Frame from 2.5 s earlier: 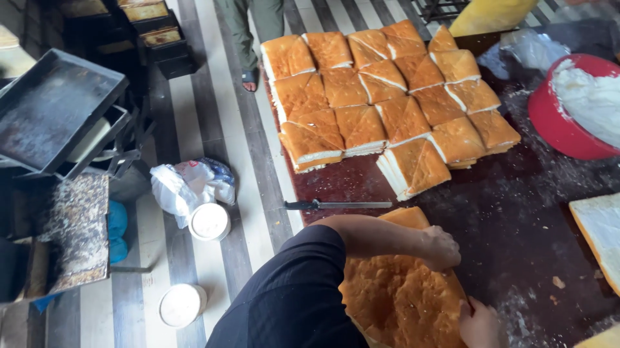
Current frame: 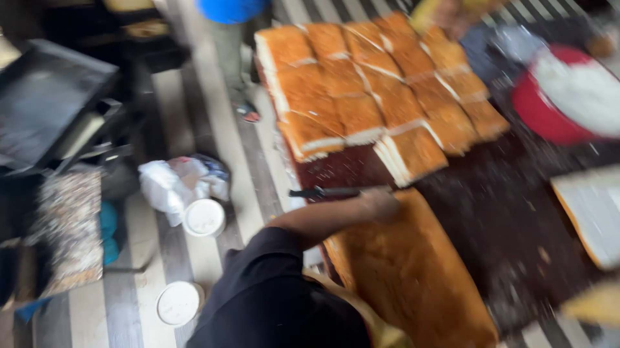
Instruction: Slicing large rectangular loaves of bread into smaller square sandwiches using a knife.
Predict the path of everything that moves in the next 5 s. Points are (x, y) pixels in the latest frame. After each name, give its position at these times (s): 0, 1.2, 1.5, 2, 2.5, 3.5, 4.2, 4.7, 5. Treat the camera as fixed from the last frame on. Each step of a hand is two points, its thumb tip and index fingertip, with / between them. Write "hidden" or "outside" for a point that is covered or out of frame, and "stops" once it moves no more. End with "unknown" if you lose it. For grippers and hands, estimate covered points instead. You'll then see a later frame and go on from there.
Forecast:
large rectangular stack of bread slabs: (412, 276) (409, 294) (405, 298) (411, 300) (414, 303) (399, 301) (391, 283) (383, 284) (384, 279)
long knife with black handle: (337, 192) (337, 192) (337, 192) (337, 192) (337, 192) (335, 210) (325, 200) (325, 229) (316, 208)
left hand: (391, 216)/(388, 214) (360, 247)/(341, 231) (350, 243)/(344, 236) (351, 249)/(340, 243) (363, 256)/(362, 227) (303, 215)/(309, 204) (303, 246)/(301, 242) (307, 278)/(313, 274) (303, 253)/(308, 247)
right hand: (456, 327)/(474, 323) outside outside (373, 347)/(411, 327) (367, 341)/(389, 318) outside outside/(446, 347) outside/(453, 347) outside

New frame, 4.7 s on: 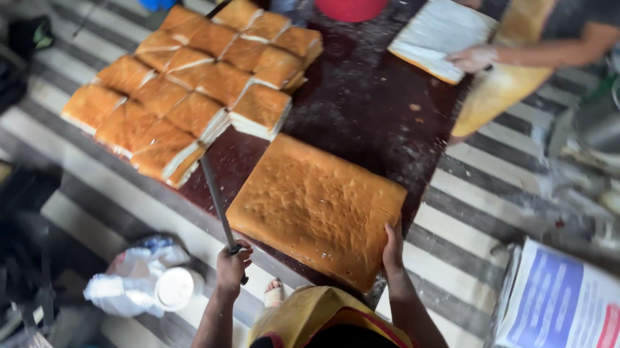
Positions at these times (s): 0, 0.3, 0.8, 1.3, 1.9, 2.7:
long knife with black handle: (219, 208) (200, 199) (190, 178) (191, 184) (186, 179) (175, 186)
left hand: (247, 254)/(249, 247) (229, 240)/(231, 232) (211, 222)/(214, 214) (210, 228)/(214, 221) (208, 225)/(212, 218) (202, 233)/(204, 226)
right hand: (389, 223)/(390, 208) (366, 221)/(391, 208) (405, 212)/(397, 204) (409, 206)/(399, 203) (384, 236)/(379, 224) (390, 200)/(388, 196)

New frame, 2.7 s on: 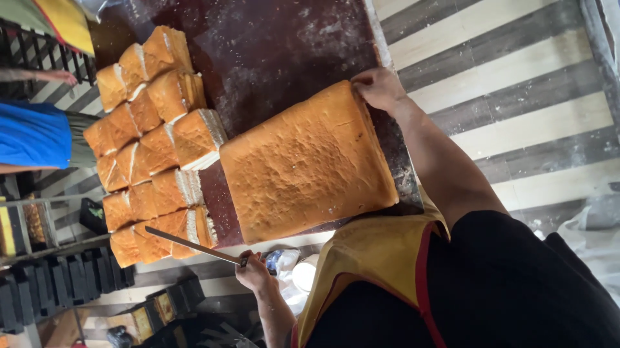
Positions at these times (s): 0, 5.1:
large rectangular stack of bread slabs: (308, 162) (261, 208)
long knife with black handle: (203, 249) (239, 182)
left hand: (255, 257)/(252, 250) (267, 213)/(269, 203)

